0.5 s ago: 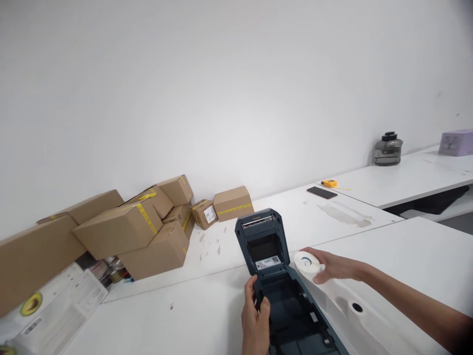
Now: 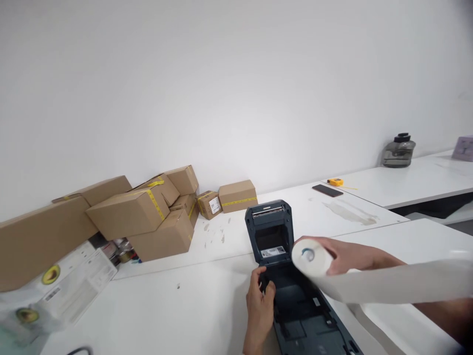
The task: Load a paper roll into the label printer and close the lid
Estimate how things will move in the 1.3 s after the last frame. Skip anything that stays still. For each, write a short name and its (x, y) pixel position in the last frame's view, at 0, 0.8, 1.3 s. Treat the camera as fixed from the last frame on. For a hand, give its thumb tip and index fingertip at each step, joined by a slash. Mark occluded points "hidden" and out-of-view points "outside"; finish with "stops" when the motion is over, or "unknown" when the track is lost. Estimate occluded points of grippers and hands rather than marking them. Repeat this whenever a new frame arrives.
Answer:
large white label roll: (312, 257) (291, 300) (291, 297)
right hand: (326, 277)/(302, 254) (293, 325)/(274, 289) (282, 265)/(280, 264)

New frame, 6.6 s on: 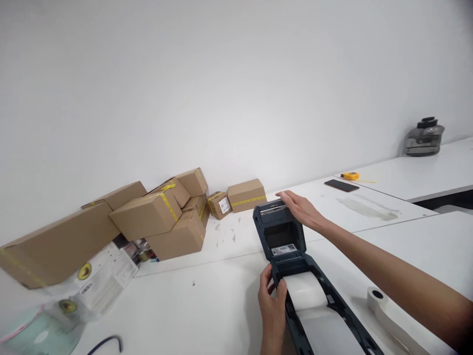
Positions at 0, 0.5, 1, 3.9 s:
large white label roll: (304, 291) (303, 290) (304, 293) (320, 251)
small white paper roll with black core: (377, 300) hidden hidden (304, 296)
left hand: (281, 277)/(274, 265) (281, 278)/(274, 264) (280, 278)/(263, 262) (281, 278)/(263, 263)
right hand: (281, 191)/(275, 199) (302, 288)/(285, 276) (305, 314)/(281, 280) (317, 302)/(314, 299)

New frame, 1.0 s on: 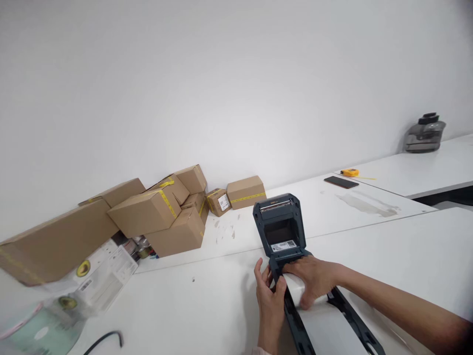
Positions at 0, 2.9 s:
large white label roll: (304, 289) (321, 248)
right hand: (305, 311)/(282, 277) (317, 298)/(315, 295)

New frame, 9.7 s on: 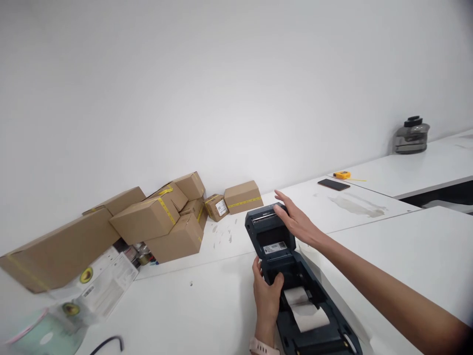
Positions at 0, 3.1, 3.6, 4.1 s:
left hand: (279, 272)/(259, 256) (267, 273)/(273, 272) (269, 273)/(274, 271) (267, 272)/(264, 265)
right hand: (276, 207)/(274, 192) (303, 302)/(282, 279) unknown

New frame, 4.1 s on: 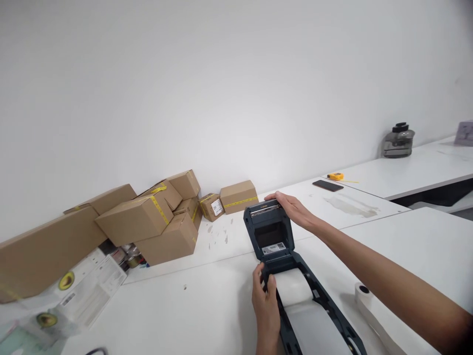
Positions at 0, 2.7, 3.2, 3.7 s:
dark teal label printer: (293, 288) (307, 309) (307, 307) (308, 304)
right hand: (274, 191)/(263, 199) (325, 336)/(308, 312) (376, 330)/(342, 293) (361, 333)/(329, 282)

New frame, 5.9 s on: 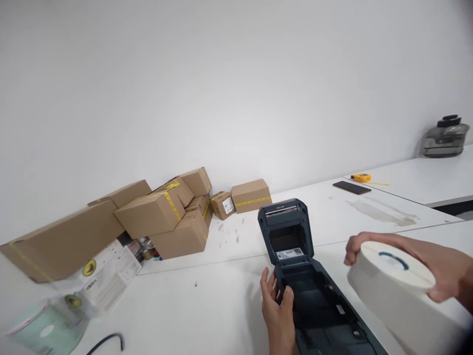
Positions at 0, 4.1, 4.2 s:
dark teal label printer: (309, 292) (339, 337) (340, 338)
large white label roll: (392, 281) (362, 273) (362, 273)
left hand: (286, 283)/(267, 269) outside outside
right hand: (432, 289)/(349, 259) outside/(352, 319) outside/(358, 318)

